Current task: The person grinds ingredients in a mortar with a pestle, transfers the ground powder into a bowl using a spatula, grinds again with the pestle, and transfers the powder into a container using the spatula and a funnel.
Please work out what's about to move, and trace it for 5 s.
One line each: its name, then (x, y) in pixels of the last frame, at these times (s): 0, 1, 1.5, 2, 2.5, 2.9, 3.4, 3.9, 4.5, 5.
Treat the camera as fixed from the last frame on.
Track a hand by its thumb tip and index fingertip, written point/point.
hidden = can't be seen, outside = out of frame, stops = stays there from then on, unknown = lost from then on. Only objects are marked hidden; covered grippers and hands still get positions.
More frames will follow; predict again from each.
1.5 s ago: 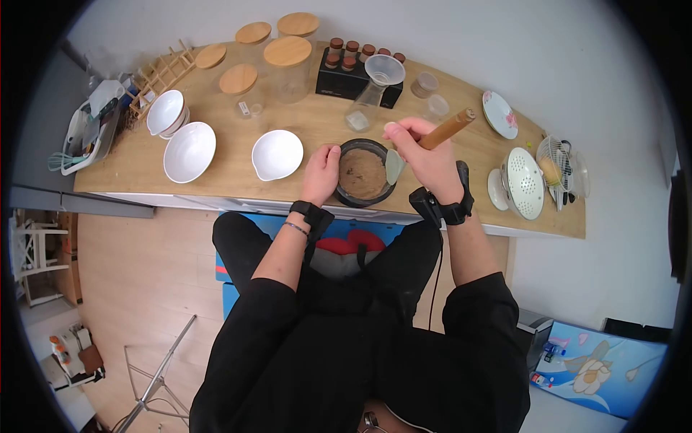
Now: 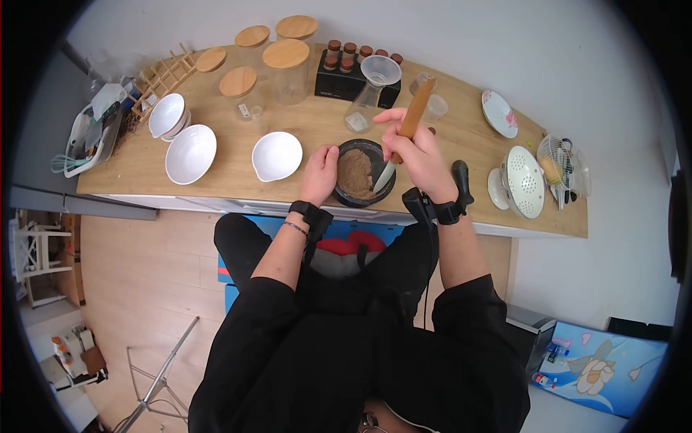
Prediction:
mint silicone spatula with wooden handle: (401, 144) (387, 159) (430, 149) (416, 149) (393, 153) (402, 151) (402, 139) (395, 139) (416, 126) (391, 135)
right hand: (390, 135)/(380, 120) (369, 152)/(370, 145) (428, 140)/(422, 126) (421, 135)/(409, 131) (388, 143)/(380, 141) (392, 146)/(383, 140) (397, 129)/(388, 120) (389, 134)/(380, 129) (413, 115)/(413, 107) (388, 126)/(386, 124)

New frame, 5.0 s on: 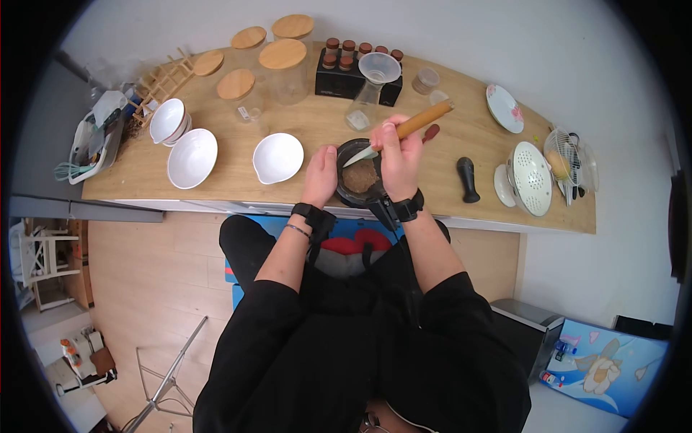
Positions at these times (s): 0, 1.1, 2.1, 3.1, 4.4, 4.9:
mint silicone spatula with wooden handle: (390, 135) (428, 139) (420, 172) (419, 179) (431, 178) (433, 182)
left hand: (331, 148)/(337, 150) (331, 147)/(335, 148) (331, 147)/(336, 148) (335, 148)/(341, 150) (338, 160)/(332, 161) (337, 161)/(333, 162)
right hand: (386, 126)/(385, 123) (433, 128)/(429, 115) (411, 160)/(420, 157) (412, 173)/(417, 168) (435, 170)/(432, 173) (444, 174)/(440, 176)

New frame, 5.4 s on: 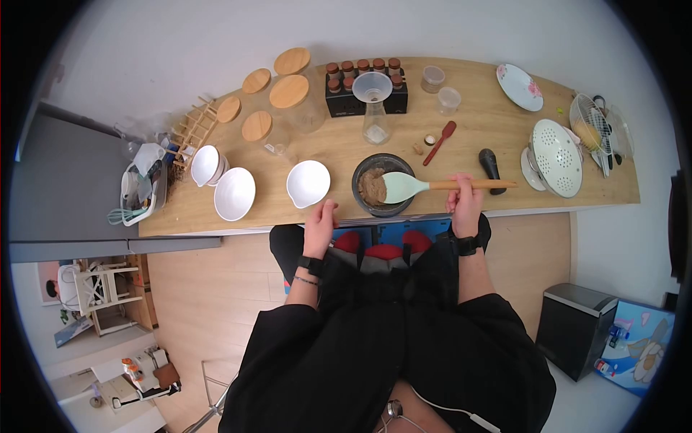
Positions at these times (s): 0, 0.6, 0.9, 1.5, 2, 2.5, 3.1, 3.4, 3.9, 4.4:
mint silicone spatula with wooden handle: (442, 185) (448, 188) (449, 189) (451, 187) (450, 188) (455, 185) (457, 189) (461, 197) (460, 194) (454, 192)
white bowl with pouring spout: (308, 183) (308, 182) (310, 184) (315, 183) (317, 181) (316, 182) (339, 174) stops
clear glass bottle with plastic funnel: (375, 110) (375, 110) (375, 110) (375, 110) (375, 110) (375, 110) (375, 110) (376, 109) (377, 129) (372, 128)
left hand: (330, 201)/(337, 206) (301, 198)/(311, 210) (302, 201)/(311, 211) (307, 200)/(316, 210) (309, 199)/(317, 210) (310, 199)/(318, 211) (359, 140)/(347, 128) (390, 117)/(378, 100) (391, 134)/(377, 117) (306, 199)/(301, 213)
right hand: (461, 175)/(453, 179) (474, 179)/(465, 183) (476, 180)/(467, 184) (480, 180)/(470, 184) (479, 182)/(470, 185) (488, 180)/(477, 183) (483, 184)/(475, 186) (486, 191)/(477, 194) (481, 186)/(472, 190) (479, 186)/(470, 188)

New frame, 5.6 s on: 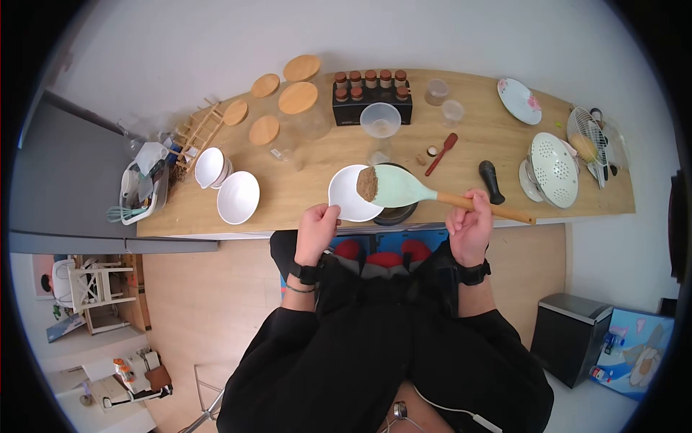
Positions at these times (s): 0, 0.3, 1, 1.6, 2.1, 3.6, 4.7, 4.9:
mint silicone spatula with wooden handle: (447, 199) (470, 172) (429, 210) (447, 189) (435, 192) (459, 195) (420, 189) (417, 191)
white bowl with pouring spout: (356, 194) (350, 187) (356, 192) (328, 188) (328, 186) (330, 188) (327, 198) (332, 196)
left hand: (336, 206)/(338, 220) (328, 202)/(333, 214) (337, 205)/(339, 220) (309, 205)/(312, 217) (307, 205)/(310, 218) (309, 206)/(313, 217) (309, 213)/(313, 225) (313, 212)/(316, 224)
right hand: (480, 194)/(468, 195) (507, 178)/(493, 177) (441, 217)/(436, 212) (443, 181)/(444, 182) (456, 183)/(447, 187) (461, 188)/(458, 188) (415, 182)/(417, 184) (409, 185)/(412, 188)

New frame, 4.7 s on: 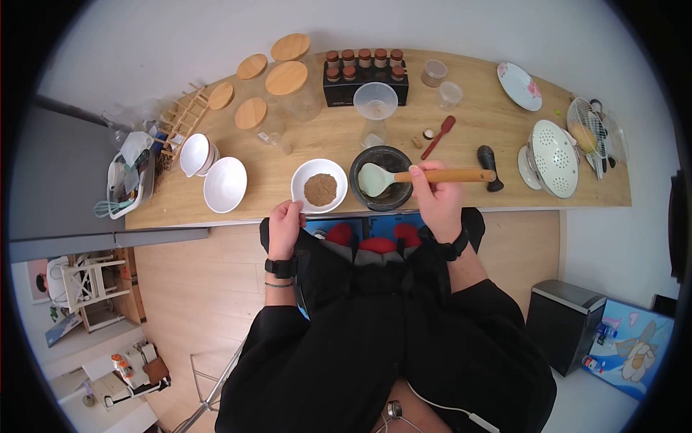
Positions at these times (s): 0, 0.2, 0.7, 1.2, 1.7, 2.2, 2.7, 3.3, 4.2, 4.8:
mint silicone spatula with wooden handle: (419, 176) (416, 178) (442, 181) (438, 172) (434, 176) (463, 172) (460, 181) (437, 175) (447, 187) (433, 174)
white bowl with pouring spout: (319, 186) (323, 185) (323, 187) (324, 187) (326, 185) (346, 183) (342, 185) (319, 185) (349, 186) (318, 187)
left hand: (299, 200)/(303, 213) (303, 199)/(307, 212) (303, 202)/(307, 215) (304, 202)/(308, 215) (305, 199)/(309, 212) (322, 198)/(327, 209) (319, 200)/(323, 210) (298, 200)/(302, 213) (325, 199)/(330, 210) (297, 202)/(301, 216)
right hand: (414, 168)/(416, 171) (408, 172)/(411, 175) (437, 173)/(437, 174) (445, 162)/(441, 166) (457, 166)/(449, 171) (497, 169)/(487, 171) (475, 179)/(471, 177) (453, 165)/(444, 170) (463, 182)/(455, 182) (430, 167)/(429, 166)

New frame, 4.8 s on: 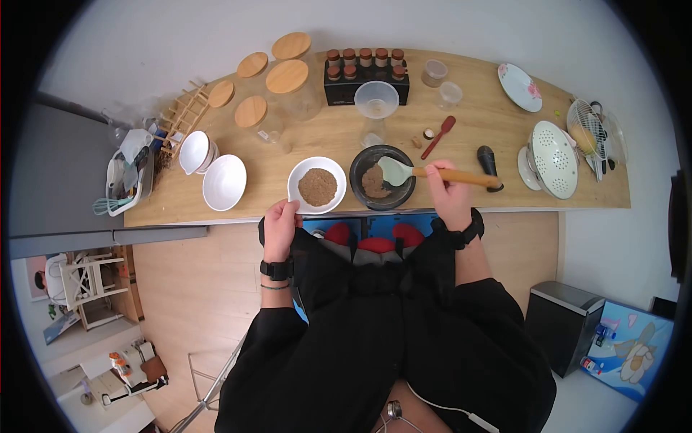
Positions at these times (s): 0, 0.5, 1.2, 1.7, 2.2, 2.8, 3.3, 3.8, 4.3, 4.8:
mint silicone spatula with wooden handle: (432, 173) (438, 176) (449, 186) (438, 170) (435, 183) (450, 184) (453, 178) (432, 179) (462, 173) (464, 176)
white bowl with pouring spout: (317, 185) (324, 184) (345, 185) (322, 182) (327, 180) (352, 185) (330, 184) (329, 182) (339, 182) (340, 184)
left hand: (296, 201)/(300, 214) (300, 200)/(305, 212) (321, 199)/(326, 209) (300, 198)/(305, 210) (305, 195)/(310, 207) (327, 197)/(331, 209) (308, 199)/(313, 209) (305, 197)/(310, 209) (316, 197)/(321, 207) (316, 197)/(322, 207)
right hand: (430, 166)/(429, 165) (463, 167)/(453, 171) (462, 187)/(456, 183) (434, 161)/(437, 167) (456, 175)/(447, 179) (481, 182)/(471, 182) (454, 171)/(453, 171) (453, 171)/(443, 174) (493, 172)/(481, 173) (479, 176)/(472, 174)

